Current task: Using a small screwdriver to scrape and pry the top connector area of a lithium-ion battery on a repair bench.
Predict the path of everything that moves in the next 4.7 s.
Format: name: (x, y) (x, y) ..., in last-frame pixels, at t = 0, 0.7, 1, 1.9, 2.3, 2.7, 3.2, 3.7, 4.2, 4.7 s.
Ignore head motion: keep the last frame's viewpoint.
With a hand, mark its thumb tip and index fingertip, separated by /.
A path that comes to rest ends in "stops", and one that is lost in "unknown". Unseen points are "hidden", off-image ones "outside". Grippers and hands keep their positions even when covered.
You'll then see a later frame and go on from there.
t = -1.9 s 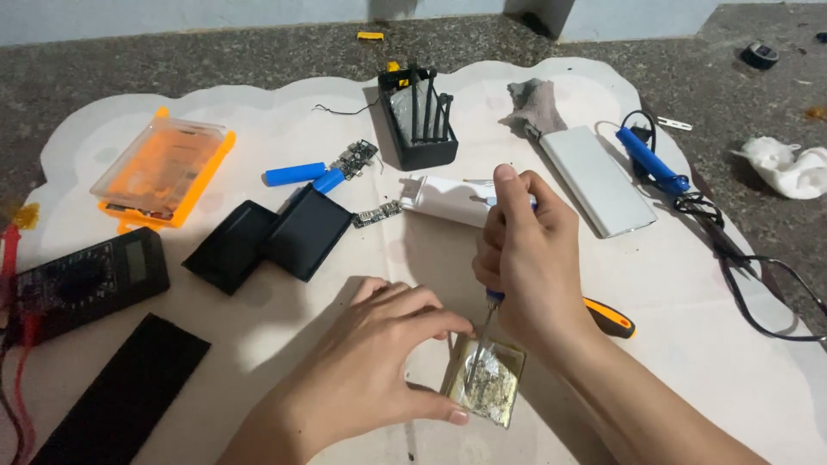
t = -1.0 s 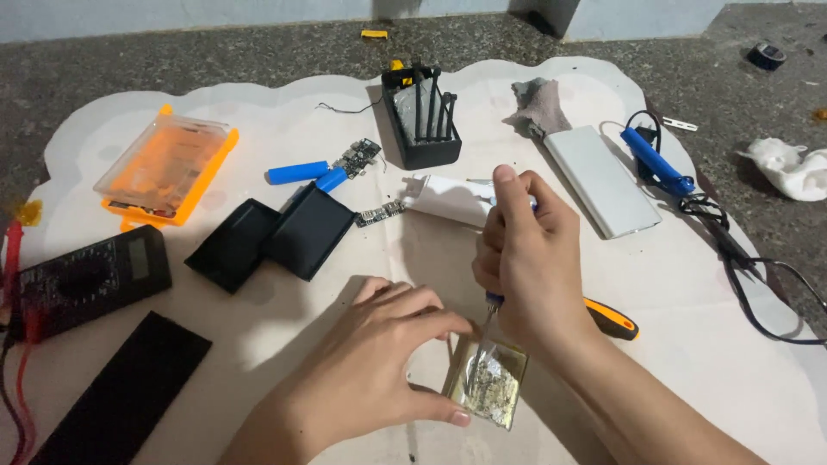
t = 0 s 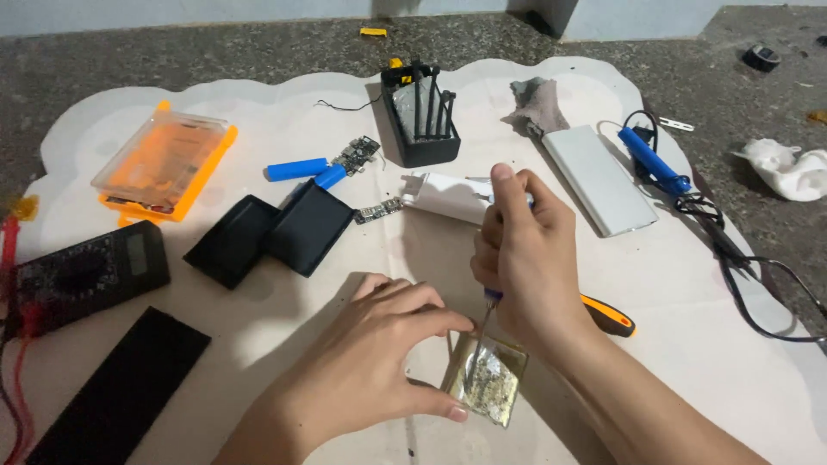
silver and gold lithium pouch battery: (487, 377) (486, 381) (471, 373) (412, 319) stops
blue and grey handled screwdriver: (498, 276) (511, 278) (584, 239) (543, 226) (532, 231) (526, 226) (487, 219) (475, 222) stops
left hand: (467, 423)/(472, 339) (466, 425)/(473, 346) (455, 420)/(450, 342) (401, 359)/(411, 275) (440, 352)/(440, 303) (436, 311)/(423, 304) (404, 289)/(398, 292) (433, 377)/(402, 280) (432, 376)/(403, 295) (435, 376)/(403, 289)
right hand: (497, 167)/(515, 218) (525, 167)/(527, 214) (642, 141)/(629, 179) (544, 161)/(526, 211) (577, 148)/(529, 189) (590, 155)/(531, 182) (444, 240)/(445, 246) (441, 249)/(440, 258) (441, 252)/(441, 262) (436, 252)/(438, 265)

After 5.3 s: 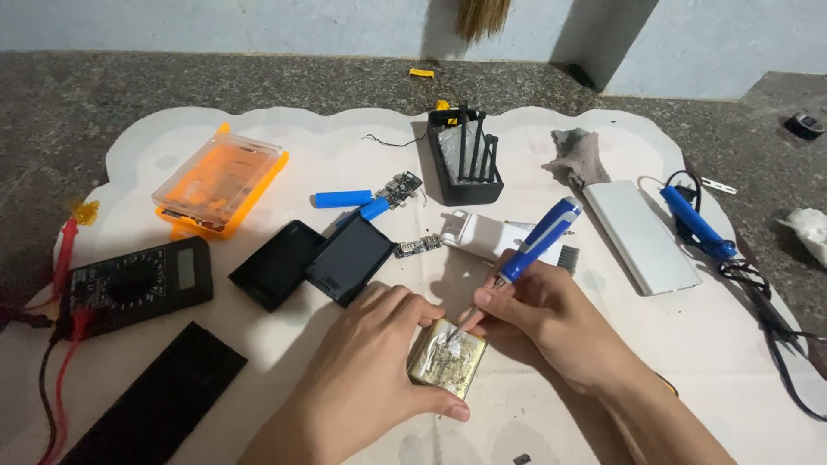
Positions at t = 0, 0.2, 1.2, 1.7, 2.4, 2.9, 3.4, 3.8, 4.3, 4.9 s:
right hand: (472, 293)/(470, 312) (472, 296)/(474, 308) (470, 302)/(472, 320) (470, 301)/(467, 322) (464, 307)/(469, 319) (464, 295)/(471, 312) (467, 297)/(473, 314) (466, 298)/(467, 316) (459, 309)/(462, 326) (464, 299)/(464, 322)

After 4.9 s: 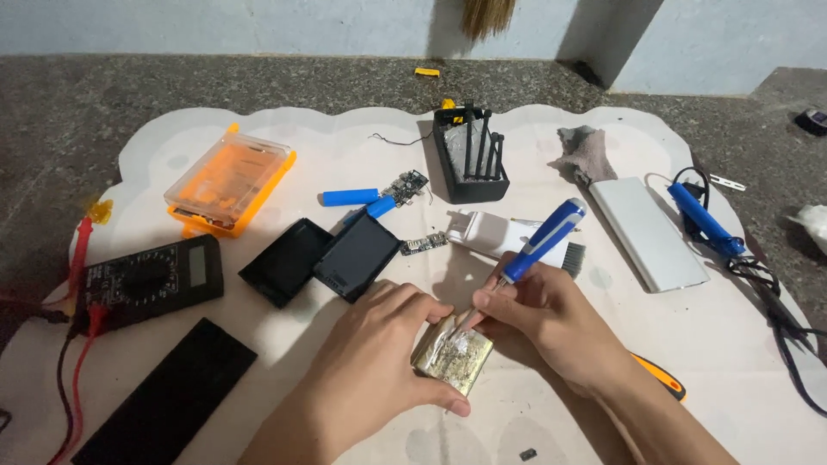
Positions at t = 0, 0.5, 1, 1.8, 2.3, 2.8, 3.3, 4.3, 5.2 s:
blue and grey handled screwdriver: (516, 269) (509, 273) (514, 269) (513, 270) (515, 269) (515, 271) (514, 272) (524, 271) (533, 280)
left hand: (467, 415)/(444, 318) (466, 417)/(443, 324) (466, 414)/(444, 318) (464, 419)/(445, 322) (466, 420)/(446, 322) (465, 418)/(447, 322) (464, 421)/(446, 326) (449, 369)/(439, 334) (444, 334)/(435, 330)
right hand: (469, 294)/(470, 316) (468, 305)/(470, 321) (469, 293)/(470, 316) (470, 301)/(471, 322) (476, 301)/(472, 321) (475, 305)/(458, 282) (473, 306)/(472, 323) (482, 299)/(473, 314) (481, 303)/(487, 304)

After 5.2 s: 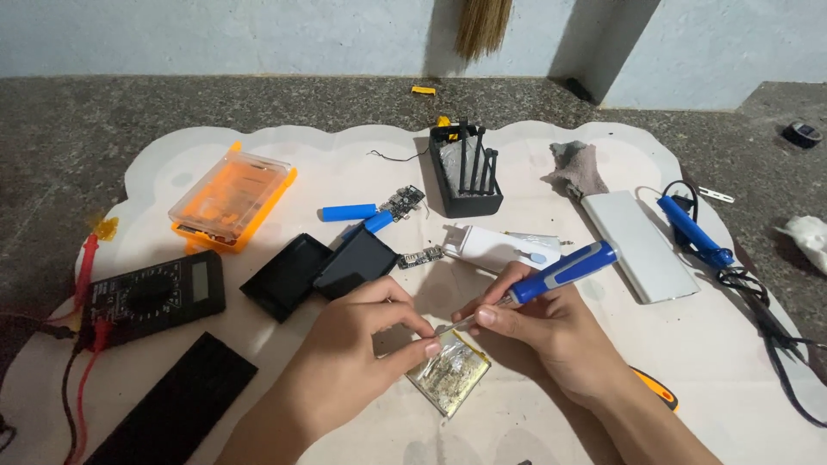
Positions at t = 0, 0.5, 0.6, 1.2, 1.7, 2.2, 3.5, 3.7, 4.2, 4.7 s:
blue and grey handled screwdriver: (526, 291) (548, 272) (548, 272) (535, 268) (533, 269) (532, 268) (530, 269) (518, 280) (514, 287) (518, 281)
left hand: (440, 344)/(432, 341) (436, 355)/(431, 346) (438, 359)/(427, 351) (435, 359)/(418, 348) (437, 361)/(419, 348) (439, 363)/(416, 349) (409, 324)/(419, 321) (433, 400)/(436, 328) (447, 424)/(454, 328) (459, 427)/(447, 346)
right hand: (476, 313)/(483, 315) (497, 283)/(499, 289) (495, 282)/(500, 287) (487, 283)/(495, 285) (485, 285)/(492, 289) (485, 287)/(491, 288) (482, 290)/(492, 292) (478, 311)/(488, 309) (473, 325)/(480, 323) (483, 322)/(480, 328)

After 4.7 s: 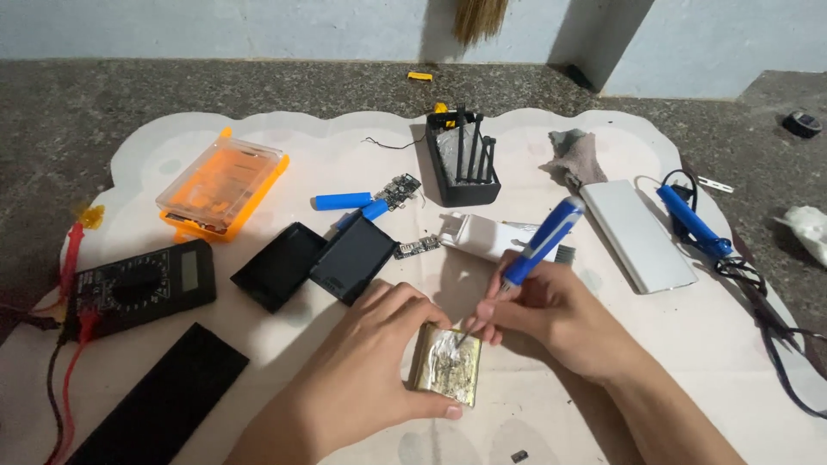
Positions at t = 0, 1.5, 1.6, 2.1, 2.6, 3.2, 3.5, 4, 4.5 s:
silver and gold lithium pouch battery: (447, 366) (447, 366) (447, 366) (448, 366) (449, 369) (443, 362) (437, 315) (449, 331) (455, 354)
blue and grey handled screwdriver: (517, 271) (508, 288) (507, 288) (521, 275) (545, 265) (574, 305) (583, 288) (602, 286) (587, 309)
left hand: (456, 417)/(443, 337) (460, 421)/(443, 337) (460, 420)/(443, 338) (451, 425)/(448, 334) (446, 437)/(453, 337) (442, 336)/(441, 335) (420, 313)/(438, 282) (445, 378)/(434, 318) (452, 413)/(453, 305)
right hand: (480, 313)/(478, 318) (468, 337)/(477, 337) (469, 339)/(477, 338) (479, 314)/(482, 327) (496, 307)/(497, 283) (565, 239)/(521, 260) (621, 218)/(583, 235) (690, 229)/(641, 217) (687, 236)/(656, 274)

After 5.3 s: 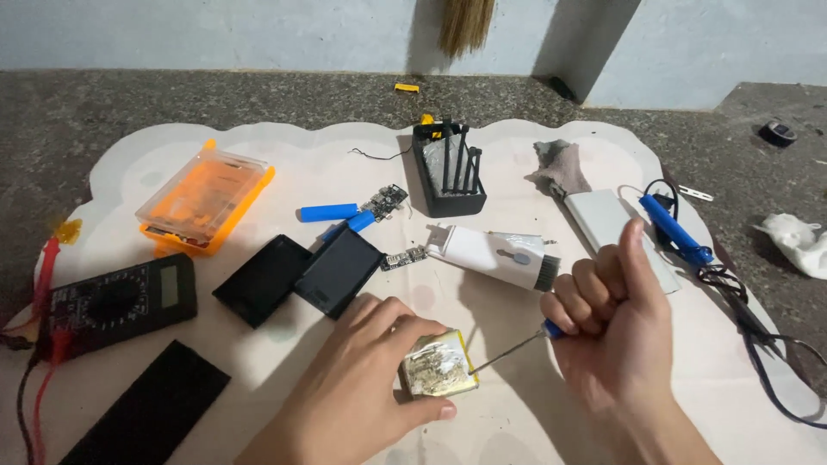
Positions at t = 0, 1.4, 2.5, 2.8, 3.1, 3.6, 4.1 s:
blue and grey handled screwdriver: (563, 323) (557, 309) (553, 311) (555, 311) (555, 312) (551, 317) (552, 308)
left hand: (453, 415)/(442, 332) (473, 411)/(450, 349) (472, 408)/(450, 345) stops
right hand: (635, 223)/(625, 304) (599, 217)/(607, 283) (596, 222)/(606, 286) (595, 219)/(607, 284) (598, 221)/(606, 285) (598, 228)/(604, 293) (588, 220)/(603, 280)

